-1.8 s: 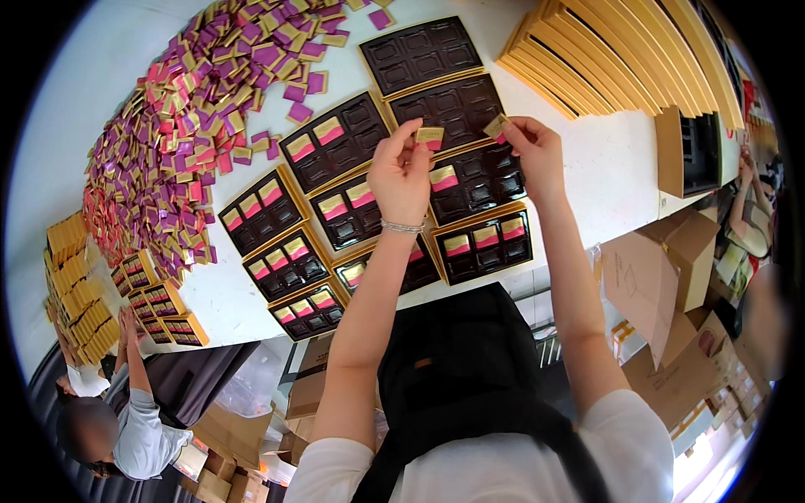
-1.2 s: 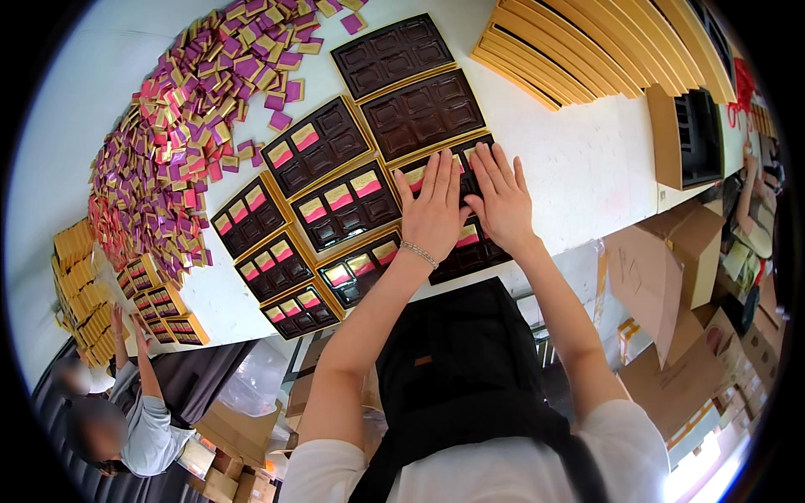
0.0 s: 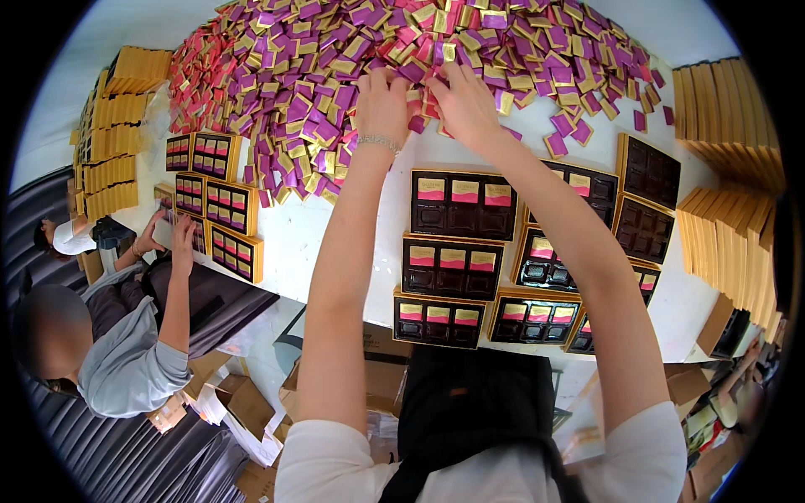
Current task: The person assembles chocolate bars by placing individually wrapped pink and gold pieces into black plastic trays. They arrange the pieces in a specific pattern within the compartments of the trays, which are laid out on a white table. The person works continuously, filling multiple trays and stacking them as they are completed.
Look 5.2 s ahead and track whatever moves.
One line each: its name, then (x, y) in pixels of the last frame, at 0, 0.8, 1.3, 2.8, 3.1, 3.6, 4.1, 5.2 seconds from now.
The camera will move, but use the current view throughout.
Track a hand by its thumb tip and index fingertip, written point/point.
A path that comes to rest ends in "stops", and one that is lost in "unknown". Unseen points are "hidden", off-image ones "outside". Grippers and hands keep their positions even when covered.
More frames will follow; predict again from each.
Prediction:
pink and gold wrapped chocolate: hidden (668, 181) (658, 168) stops
pink and gold wrapped chocolate: hidden (675, 189) (677, 177) (667, 171) stops
pink and gold wrapped chocolate: hidden hidden hidden hidden hidden hidden (432, 96) (637, 218)
pink and gold wrapped chocolate: hidden hidden hidden hidden hidden hidden (477, 83) (644, 243)
left hand: (413, 109)/(407, 85) (623, 164)/(628, 142) (621, 173)/(629, 149) (643, 205)/(654, 166) (649, 207)/(655, 163) (442, 112)/(430, 86) (427, 93)/(416, 89) (625, 217)/(630, 202)
right hand: (442, 105)/(431, 83) (680, 191)/(671, 160) (663, 171)/(663, 152) (656, 195)/(669, 167) (655, 189)/(665, 163) (478, 111)/(468, 95) (475, 86)/(473, 76) (652, 257)/(652, 243)

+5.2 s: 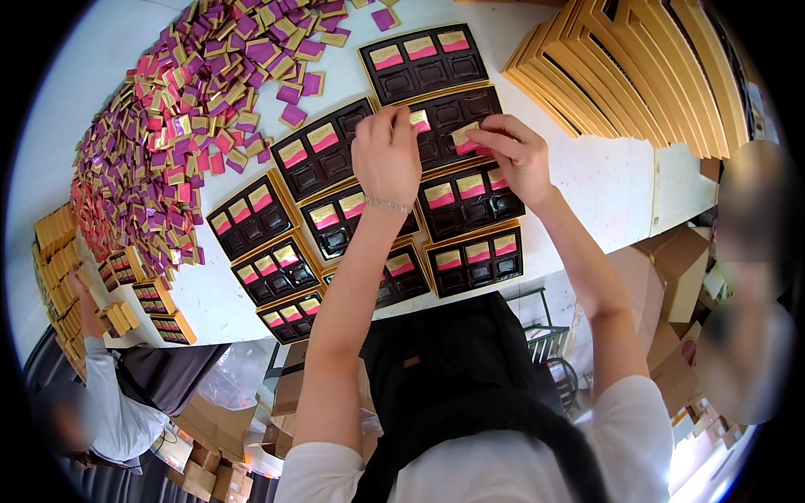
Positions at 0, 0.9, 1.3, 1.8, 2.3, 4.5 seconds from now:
pink and gold wrapped chocolate: (467, 138) (449, 113) stops
pink and gold wrapped chocolate: (481, 146) (499, 136) (473, 104) hidden hidden (474, 107)
left hand: (413, 127)/(407, 109) (476, 133)/(472, 129) (462, 155)/(444, 110) (458, 158)/(446, 114) (343, 130)/(326, 102) (256, 150)/(254, 130)
right hand: (492, 146)/(470, 133) (503, 126)/(501, 115) (476, 105)/(472, 95) (460, 149)/(462, 102) (472, 142)/(469, 102) (350, 175)/(355, 122)

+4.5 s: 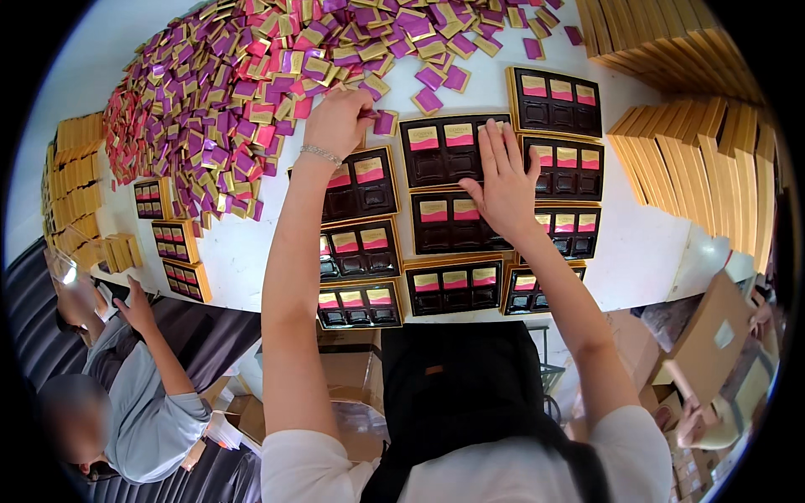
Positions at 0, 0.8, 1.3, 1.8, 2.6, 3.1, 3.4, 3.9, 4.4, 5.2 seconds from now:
purple and gold wrapped chocolate: hidden (351, 133) (342, 133) (345, 196) (344, 200) stops
purple and gold wrapped chocolate: hidden hidden (388, 86) (393, 87) (364, 231) (354, 232) (325, 262) hidden hidden (325, 272)
purple and gold wrapped chocolate: hidden hidden hidden (403, 121) (388, 111) (389, 179) (383, 186) (375, 195) stops
purple and gold wrapped chocolate: hidden hidden hidden hidden hidden (422, 102) (422, 102) (422, 102) (434, 101) (374, 209)
left hand: (367, 119)/(373, 98) (324, 198)/(309, 207) (305, 176)/(290, 191) (381, 101)/(393, 85) (363, 235)/(358, 210) (354, 238)/(351, 213) (326, 270)/(322, 247) (346, 297)/(339, 263) (334, 259)/(322, 223) (308, 211)/(298, 202)
right hand: (463, 179)/(487, 132) (363, 139)/(371, 126) (356, 134)/(367, 113) (359, 200)/(353, 181) (388, 118)/(400, 107) (410, 185)/(402, 183) (403, 205)/(402, 197) (374, 239)/(376, 196) (444, 115)/(457, 103) (388, 208)/(376, 194)

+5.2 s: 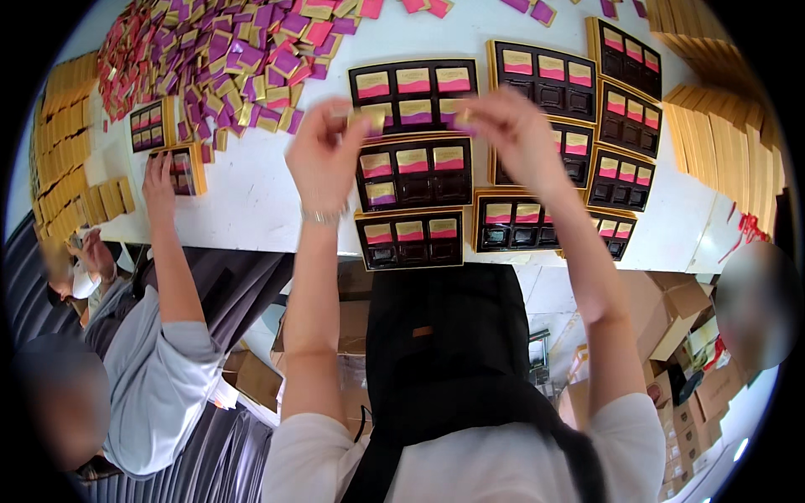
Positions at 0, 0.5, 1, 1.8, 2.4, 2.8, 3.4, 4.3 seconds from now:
purple and gold wrapped chocolate: (370, 121) (423, 192) stops
purple and gold wrapped chocolate: (462, 119) (448, 192) stops
purple and gold wrapped chocolate: hidden hidden hidden outside (388, 244) (394, 249) (402, 256) (402, 256)
purple and gold wrapped chocolate: hidden hidden hidden outside (431, 253) (411, 252) stops
left hand: (367, 120)/(352, 110) (417, 199)/(404, 175) (436, 228)/(425, 182) outside (382, 257)/(385, 237) (390, 274)/(391, 254) (384, 211)/(373, 183) (505, 5)/outside
right hand: (471, 123)/(459, 105) (467, 199)/(457, 183) (442, 234)/(449, 193) outside (451, 263)/(439, 255) (436, 273)/(419, 259) (534, 77)/(541, 57) (560, 13)/outside

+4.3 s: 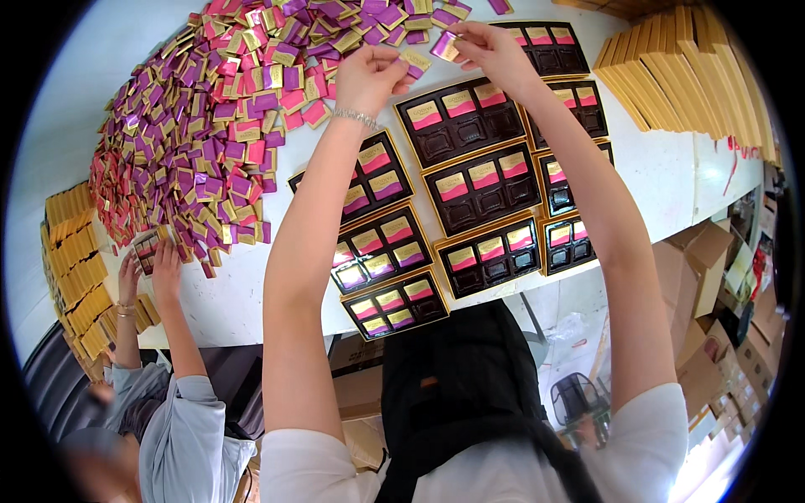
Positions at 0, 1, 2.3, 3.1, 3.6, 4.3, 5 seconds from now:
purple and gold wrapped chocolate: (414, 64) hidden (438, 144) stops
purple and gold wrapped chocolate: (447, 47) (465, 138) (471, 132) stops
purple and gold wrapped chocolate: hidden hidden (438, 102) (454, 173) (462, 216) stops
purple and gold wrapped chocolate: hidden hidden (460, 28) (496, 125) (503, 123) stops
purple and gold wrapped chocolate: hidden hidden hidden hidden hidden (403, 59) (490, 202)
purple and gold wrapped chocolate: hidden hidden hidden hidden hidden (421, 39) (518, 192)
right hand: (454, 42)/(444, 28) (473, 176)/(469, 139) (459, 34)/(456, 20) (496, 175)/(499, 126) (445, 57)/(438, 38) (417, 31)/(410, 43) (524, 197)/(530, 193)

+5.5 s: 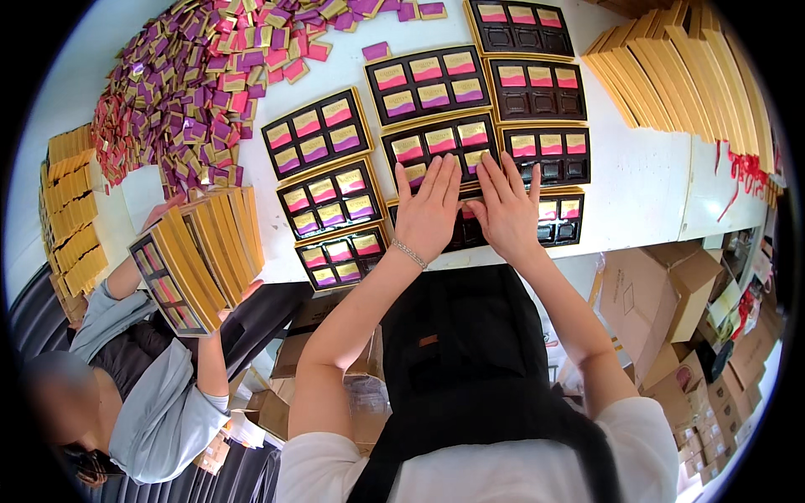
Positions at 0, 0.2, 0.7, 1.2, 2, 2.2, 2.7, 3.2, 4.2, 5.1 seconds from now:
purple and gold wrapped chocolate: (376, 52) (376, 52) (376, 48) (413, 218) (418, 237) stops
purple and gold wrapped chocolate: (431, 11) (431, 11) (421, 15) (469, 206) (443, 238) stops
left hand: (458, 203)/(455, 168) (423, 124)/(425, 96) (377, 54)/(375, 37) (406, 225)/(408, 210) (413, 242)/(408, 239) (415, 249)/(405, 246) (434, 273)/(426, 238) (364, 27)/(365, 11) (349, 257)/(342, 248) (379, 273)/(384, 255)
right hand: (470, 201)/(483, 169) (477, 105)/(479, 100) (430, 25)/(423, 11) (474, 203)/(466, 194) (464, 244)/(450, 229) (464, 257)/(450, 235) (449, 268)/(450, 237) (390, 22)/(396, 5) (501, 216)/(479, 212) (480, 261)/(481, 228)

